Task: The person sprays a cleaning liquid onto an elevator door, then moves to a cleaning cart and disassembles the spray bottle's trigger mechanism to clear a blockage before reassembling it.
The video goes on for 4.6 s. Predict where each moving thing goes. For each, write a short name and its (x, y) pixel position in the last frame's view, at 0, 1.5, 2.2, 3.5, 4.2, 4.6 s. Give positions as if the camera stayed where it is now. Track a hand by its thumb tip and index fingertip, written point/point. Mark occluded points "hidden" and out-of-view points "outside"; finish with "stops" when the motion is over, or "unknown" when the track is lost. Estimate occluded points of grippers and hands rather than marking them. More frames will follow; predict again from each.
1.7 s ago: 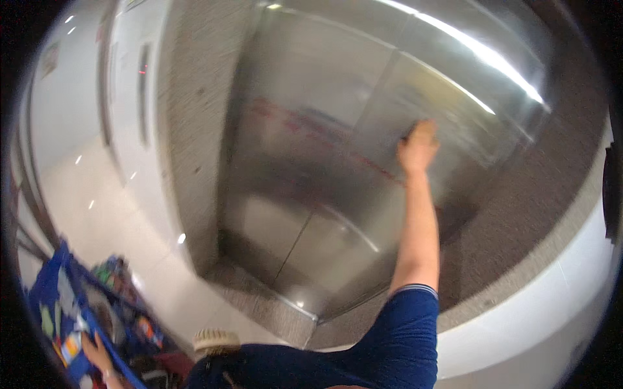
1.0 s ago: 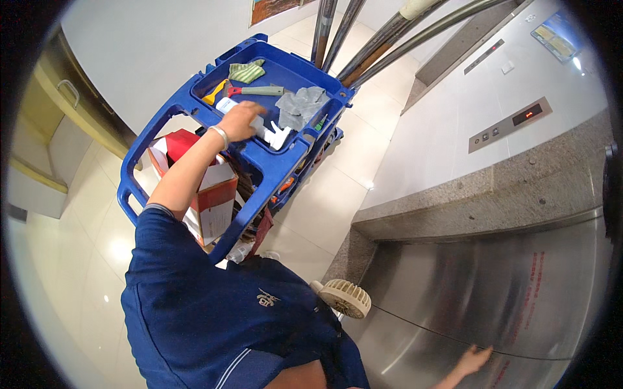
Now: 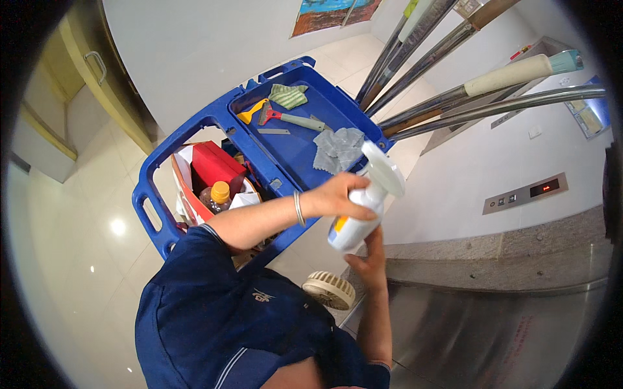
white spray bottle with orange label: (354, 220) outside outside outside outside outside
white trigger spray head: (383, 169) outside hidden hidden hidden hidden
left hand: (372, 217)/(371, 202) outside outside (407, 382)/(412, 384) (405, 377)/(406, 381) (408, 380)/(410, 384)
right hand: (344, 254)/(371, 219) outside unknown

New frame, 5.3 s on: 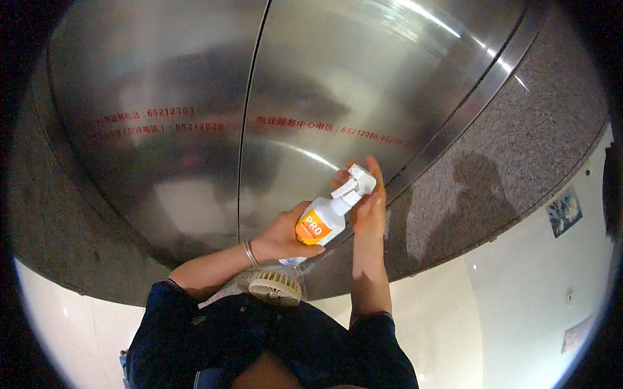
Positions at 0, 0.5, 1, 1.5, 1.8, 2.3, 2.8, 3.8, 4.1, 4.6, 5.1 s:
white spray bottle with orange label: (315, 226) (308, 227) (306, 230) (304, 231) (305, 227) (301, 229) (314, 235) (424, 147) (422, 147) (389, 172) (332, 220)
white trigger spray head: (359, 181) (354, 196) (349, 187) (344, 183) (338, 178) (338, 181) (353, 178) (473, 106) (473, 110) (446, 125) (386, 168)
left hand: (321, 250)/(319, 210) (311, 247)/(308, 209) (309, 253)/(309, 218) (310, 252)/(311, 219) (313, 246)/(307, 215) (308, 247)/(310, 220) (317, 250)/(328, 223) (271, 249)/(272, 244) (268, 250)/(269, 246) (281, 242)/(283, 217) (325, 249)/(334, 207)
right hand: (381, 199)/(365, 159) (362, 200)/(355, 186) (351, 196)/(348, 177) (341, 207)/(335, 186) (334, 199)/(330, 184) (336, 202)/(319, 192) (339, 209)/(335, 171) (458, 111)/(458, 106) (454, 114)/(456, 106) (424, 137)/(431, 109) (366, 184)/(360, 167)

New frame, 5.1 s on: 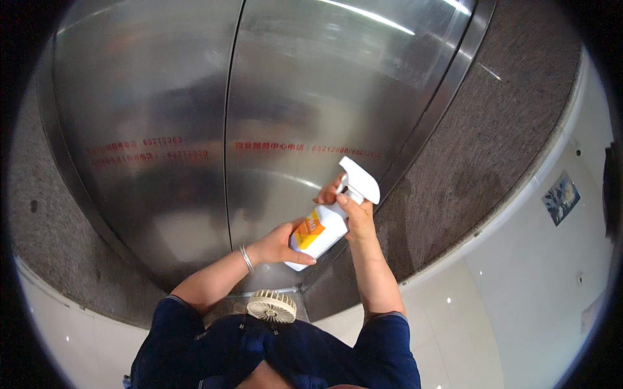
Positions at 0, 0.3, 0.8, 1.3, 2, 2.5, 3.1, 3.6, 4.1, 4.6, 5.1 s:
white spray bottle with orange label: (315, 234) (305, 245) (298, 256) (296, 249) (294, 257) (295, 258) (298, 257) (300, 259) (299, 241) (308, 253) (299, 241)
white trigger spray head: (359, 181) (343, 189) (339, 205) (338, 218) (334, 225) (337, 222) (349, 238) (344, 234) (336, 202) (345, 199) (331, 195)
left hand: (313, 262)/(318, 224) (309, 270)/(316, 235) (298, 283)/(306, 251) (297, 270)/(290, 239) (295, 278)/(293, 246) (293, 278)/(290, 246) (295, 275)/(290, 248) (299, 279)/(296, 248) (304, 254)/(292, 228) (309, 273)/(317, 243) (304, 263)/(301, 233)
right hand: (339, 197)/(334, 183) (325, 208)/(319, 187) (330, 214)/(331, 209) (343, 199)/(334, 202) (348, 225)/(334, 218) (343, 225)/(338, 207) (338, 227)/(336, 212) (333, 245)/(330, 218) (319, 212)/(335, 213) (340, 214)/(333, 199) (334, 204)/(335, 197)

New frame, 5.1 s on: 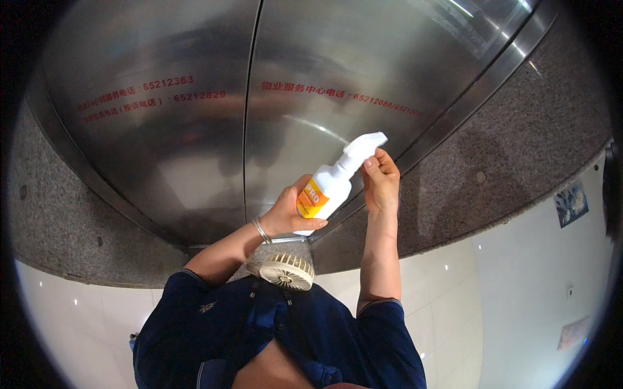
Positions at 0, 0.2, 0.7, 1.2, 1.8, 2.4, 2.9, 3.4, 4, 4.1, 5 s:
white spray bottle with orange label: (320, 197) (319, 198) (314, 201) (314, 210) (307, 207) (305, 208) (312, 213) (310, 213) (309, 215) (306, 215) (295, 203)
white trigger spray head: (363, 148) (367, 156) (354, 147) (408, 142) (416, 167) (379, 187) (379, 166) (355, 170) (346, 161) (344, 158) (320, 141)
left hand: (324, 223)/(324, 187) (324, 223)/(322, 186) (318, 227)/(321, 188) (313, 237)/(320, 197) (309, 234)/(312, 194) (310, 235)/(310, 193) (312, 240)/(315, 201) (310, 240)/(315, 202) (307, 237)/(317, 210) (306, 235)/(316, 208) (294, 221)/(306, 195)
right hand: (366, 159)/(367, 151) (365, 167)/(368, 145) (350, 173)/(343, 151) (397, 156)/(383, 131) (404, 183)/(389, 148) (359, 199)/(357, 169) (381, 179)/(353, 163) (342, 188)/(340, 167) (337, 180)/(332, 162) (332, 180)/(329, 161) (346, 175)/(349, 154)

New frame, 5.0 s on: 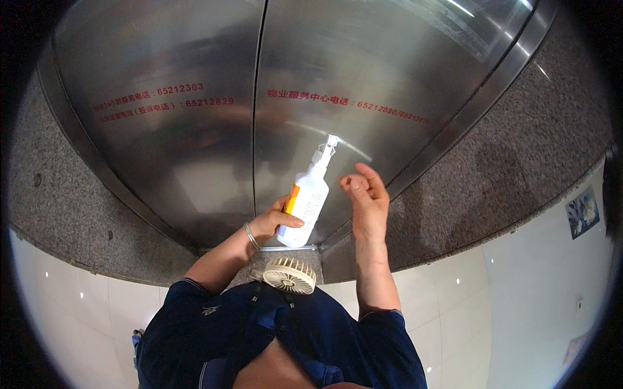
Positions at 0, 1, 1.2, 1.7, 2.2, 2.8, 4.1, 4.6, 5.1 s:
white spray bottle with orange label: (303, 208) (308, 210) (313, 215) (407, 162) (434, 127) (435, 120) (468, 120) (510, 54) (512, 63)
white trigger spray head: (328, 149) (344, 156) (347, 160) (473, 108) (484, 78) (490, 79) (513, 78) (549, 23) (552, 29)
left hand: (301, 226)/(314, 201) (310, 233)/(314, 202) (316, 238)/(320, 204) (323, 216)/(329, 185) (299, 230)/(303, 220) (294, 231)/(299, 224) (290, 233)/(294, 228) (280, 227)/(283, 224) (279, 212)/(282, 209)
right hand: (352, 181)/(356, 161) (334, 175)/(342, 148) (340, 183)/(348, 149) (431, 123)/(442, 99) (461, 82)/(464, 77) (463, 76)/(465, 73) (498, 73)/(498, 73) (533, 14)/(534, 20) (535, 22)/(535, 25)

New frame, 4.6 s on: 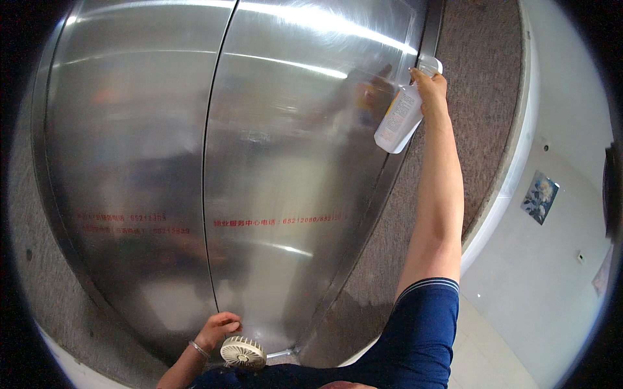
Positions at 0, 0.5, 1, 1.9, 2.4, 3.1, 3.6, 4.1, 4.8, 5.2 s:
white spray bottle with orange label: (399, 120) (401, 128) (374, 205) (303, 242) (254, 324) (236, 329) (241, 319) (246, 312) (245, 320) (249, 323)
white trigger spray head: (428, 67) (431, 72) (402, 150) (333, 179) (261, 275) (254, 282) (256, 280) (262, 285) (265, 287) (265, 290)
left hand: (237, 325)/(239, 322) (233, 312)/(235, 309) (241, 323)/(243, 320) (222, 309)/(224, 305) (243, 281)/(244, 261) (242, 281)/(241, 273) (238, 277)/(232, 272) (241, 266)/(240, 284) (246, 279)/(243, 275) (247, 272)/(241, 295)
right hand: (412, 69)/(415, 73) (413, 76)/(416, 79) (383, 157)/(386, 155) (317, 204)/(311, 191) (269, 298)/(246, 281) (252, 303)/(242, 293) (248, 298)/(245, 271) (248, 296)/(248, 277) (252, 301)/(251, 281) (252, 307)/(250, 286)

